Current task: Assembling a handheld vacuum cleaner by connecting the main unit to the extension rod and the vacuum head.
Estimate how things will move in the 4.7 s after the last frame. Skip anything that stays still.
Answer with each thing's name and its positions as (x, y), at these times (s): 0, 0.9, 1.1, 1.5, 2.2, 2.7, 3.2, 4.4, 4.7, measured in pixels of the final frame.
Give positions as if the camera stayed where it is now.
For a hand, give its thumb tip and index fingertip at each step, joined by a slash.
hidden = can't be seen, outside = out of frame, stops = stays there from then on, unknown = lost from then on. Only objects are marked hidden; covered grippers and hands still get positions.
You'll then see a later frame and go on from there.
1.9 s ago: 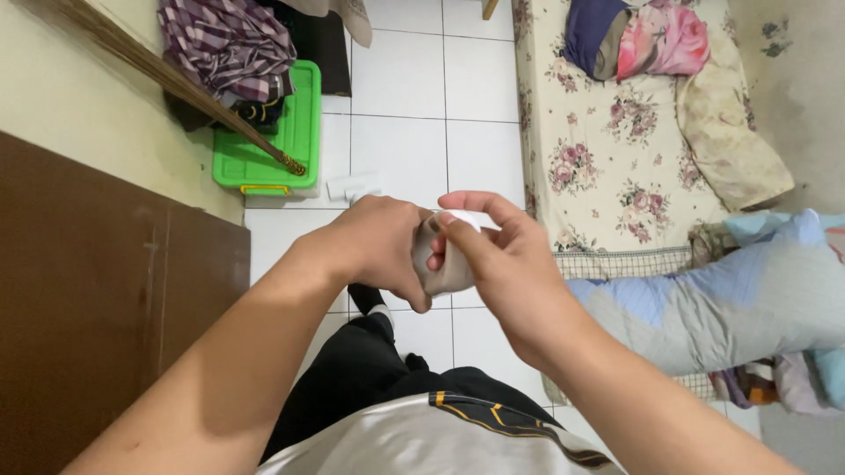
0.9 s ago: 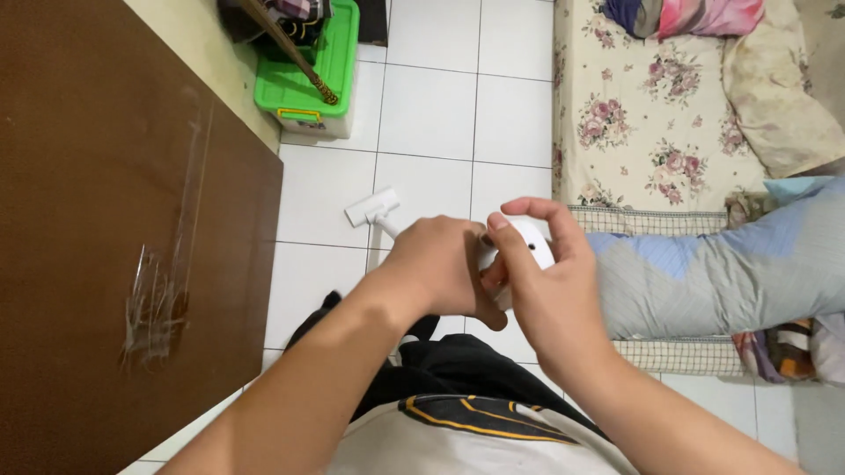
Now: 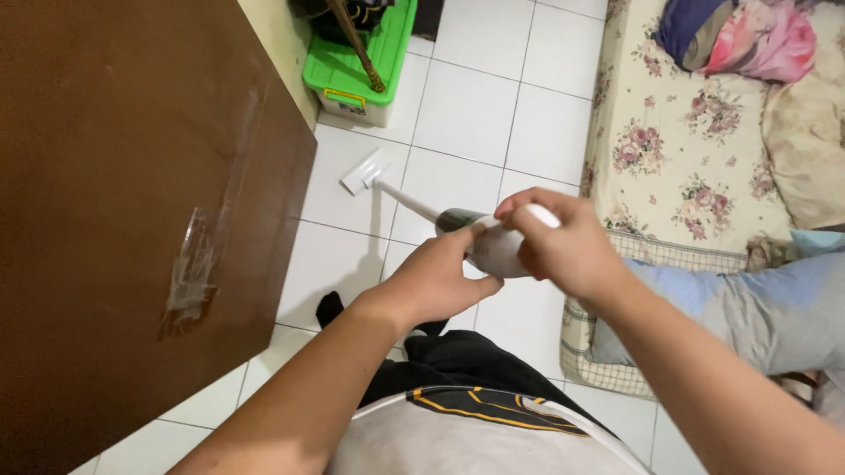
white stick vacuum cleaner: (473, 235) (475, 231) (459, 232) (511, 272) (448, 258) (441, 228) (461, 256) (499, 307) (506, 312)
left hand: (496, 285)/(489, 234) (495, 270)/(491, 218) (483, 277)/(484, 231) (497, 289)/(510, 255) (434, 225)/(451, 250) (449, 251)/(460, 223) (469, 278)/(477, 286) (500, 349)/(515, 327) (505, 354)/(517, 329)
right hand: (512, 213)/(501, 218) (493, 201)/(485, 211) (481, 215)/(475, 226) (523, 222)/(506, 235) (466, 210)/(452, 227) (475, 200)/(462, 216) (474, 242)/(474, 261) (516, 285)/(516, 289) (533, 297)/(529, 298)

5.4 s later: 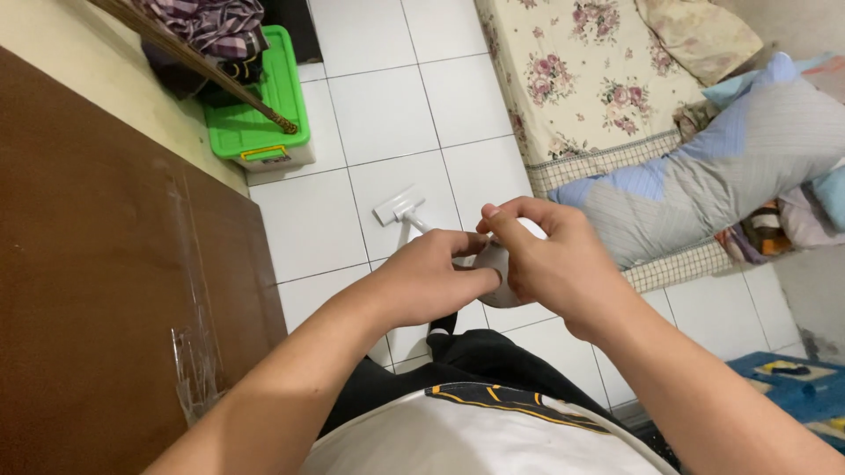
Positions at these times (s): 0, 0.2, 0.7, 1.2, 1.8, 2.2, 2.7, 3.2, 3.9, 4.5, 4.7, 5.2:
white stick vacuum cleaner: (488, 264) (459, 243) (450, 257) (446, 243) (434, 221) (453, 267) (464, 281) (466, 306) (509, 313) (536, 306) (523, 283) (555, 291)
left hand: (490, 282)/(487, 251) (480, 283)/(477, 235) (441, 214)/(451, 236) (437, 220)/(448, 212) (452, 228)/(448, 215) (438, 236)/(456, 239) (465, 296)/(474, 267) (474, 330)/(490, 306) (506, 355)/(516, 318) (547, 365)/(535, 311) (524, 338)/(525, 283) (558, 328)/(552, 320)
right hand: (486, 212)/(482, 239) (473, 215)/(467, 237) (447, 219)/(446, 212) (456, 192)/(448, 203) (457, 183)/(453, 194) (450, 215)/(443, 229) (487, 248)/(468, 265) (491, 301)/(479, 310) (552, 280)/(533, 294) (579, 266)/(552, 290) (571, 249)/(545, 268) (593, 255)/(564, 275)

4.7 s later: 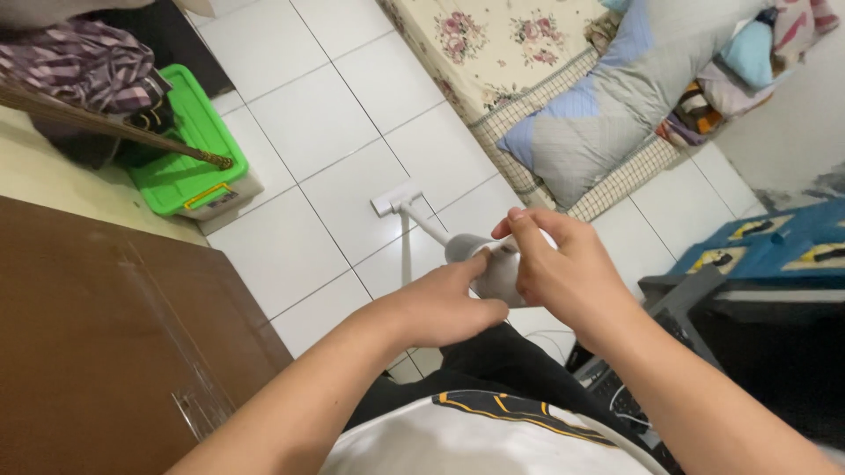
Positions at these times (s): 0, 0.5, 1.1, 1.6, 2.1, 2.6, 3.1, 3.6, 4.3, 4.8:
white stick vacuum cleaner: (481, 260) (511, 259) (477, 197) (552, 156) (556, 134) (525, 128) (570, 141) (552, 152) (568, 161) (562, 164)
left hand: (497, 313)/(485, 255) (524, 295)/(520, 284) (503, 243)/(472, 191) (587, 196)/(536, 149) (574, 165)/(525, 120) (560, 158)/(541, 123) (581, 163)/(571, 128) (567, 187)/(555, 151) (582, 194)/(580, 162) (577, 208)/(574, 163)
right hand: (513, 214)/(496, 239) (534, 214)/(515, 240) (503, 157)/(492, 180) (580, 91)/(564, 123) (574, 70)/(566, 104) (548, 101)/(538, 122) (579, 76)/(572, 118) (576, 109)/(562, 139) (597, 124)/(583, 154) (595, 135)/(581, 162)

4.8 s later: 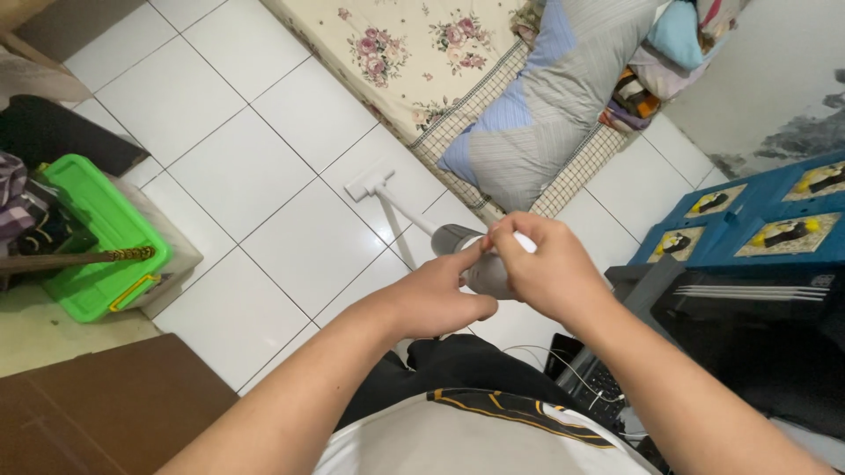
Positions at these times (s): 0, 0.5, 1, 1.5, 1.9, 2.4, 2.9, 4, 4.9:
white stick vacuum cleaner: (469, 253) (506, 270) (480, 249) (464, 227) (503, 227) (576, 225) (532, 199) (579, 195) (560, 199)
left hand: (488, 309)/(489, 238) (512, 321)/(522, 245) (500, 299)/(500, 231) (490, 281)/(480, 216) (528, 279)/(517, 229) (609, 263)/(571, 198) (582, 240)/(545, 178) (586, 248)/(543, 214) (587, 228)/(547, 199)
right hand: (496, 224)/(489, 248) (517, 225)/(516, 256) (502, 212)/(497, 235) (490, 199)/(482, 223) (519, 191)/(516, 211) (592, 165)/(578, 204) (558, 165)/(551, 188) (603, 148)/(606, 184) (594, 156)/(587, 185)

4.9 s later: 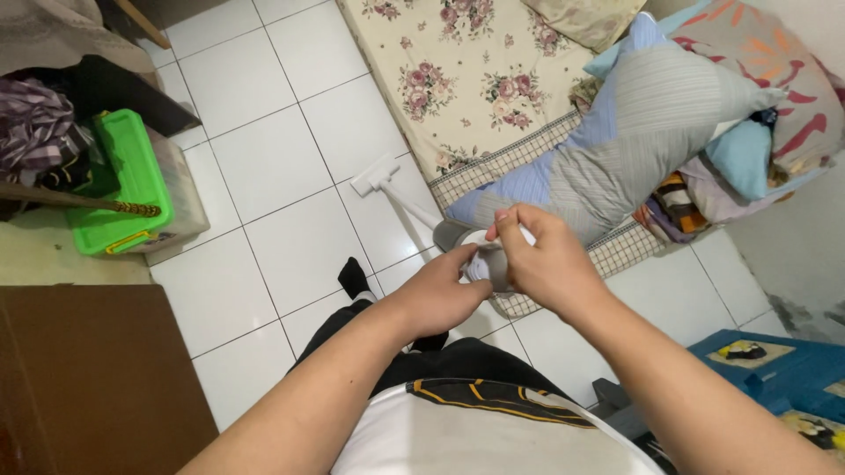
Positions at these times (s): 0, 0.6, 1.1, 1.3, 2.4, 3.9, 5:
white stick vacuum cleaner: (470, 248) (457, 238) (434, 208) (418, 191) (357, 113) (315, 37) outside
left hand: (488, 286)/(476, 248) (469, 270)/(458, 241) (435, 230)/(442, 217) (428, 219)/(424, 202) (376, 135)/(394, 135) (336, 80)/(336, 70) outside
right hand: (499, 213)/(494, 241) (477, 196)/(475, 227) (426, 155)/(433, 191) (422, 148)/(426, 184) (369, 67)/(379, 71) outside outside

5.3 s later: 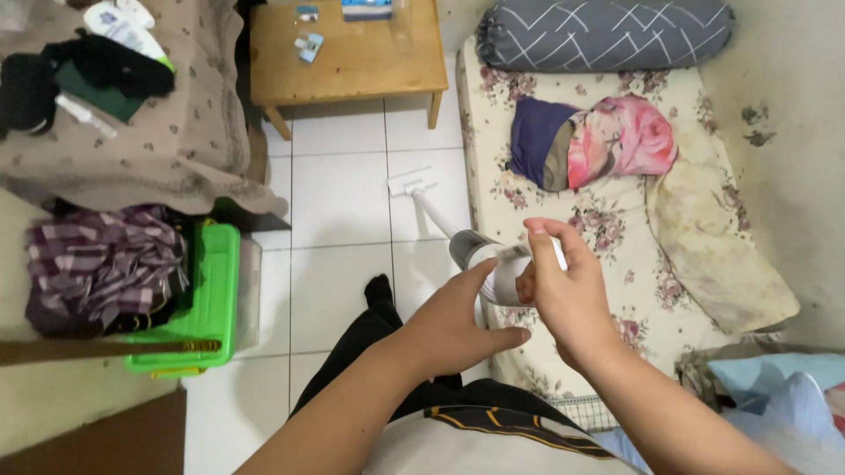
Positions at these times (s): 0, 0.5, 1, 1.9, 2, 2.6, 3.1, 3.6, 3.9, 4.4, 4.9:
white stick vacuum cleaner: (486, 261) (468, 225) (478, 200) (528, 201) (527, 201) (532, 212) (518, 203) (511, 200) (531, 202) (512, 201) (507, 210)
left hand: (525, 342)/(487, 261) (487, 288)/(475, 231) (485, 257)/(491, 196) (538, 264)/(512, 220) (537, 264)/(515, 213) (538, 280)/(531, 219) (519, 264)/(509, 223) (512, 256)/(507, 213) (531, 266)/(514, 228) (512, 260)/(509, 212) (510, 267)/(501, 221)
right hand: (531, 233)/(523, 228) (479, 187)/(481, 180) (489, 163)/(488, 162) (548, 155)/(526, 173) (546, 163)/(526, 177) (553, 166)/(526, 186) (531, 170)/(512, 184) (528, 172)/(509, 187) (547, 162)/(527, 179) (523, 167)/(506, 184) (517, 180)/(500, 195)

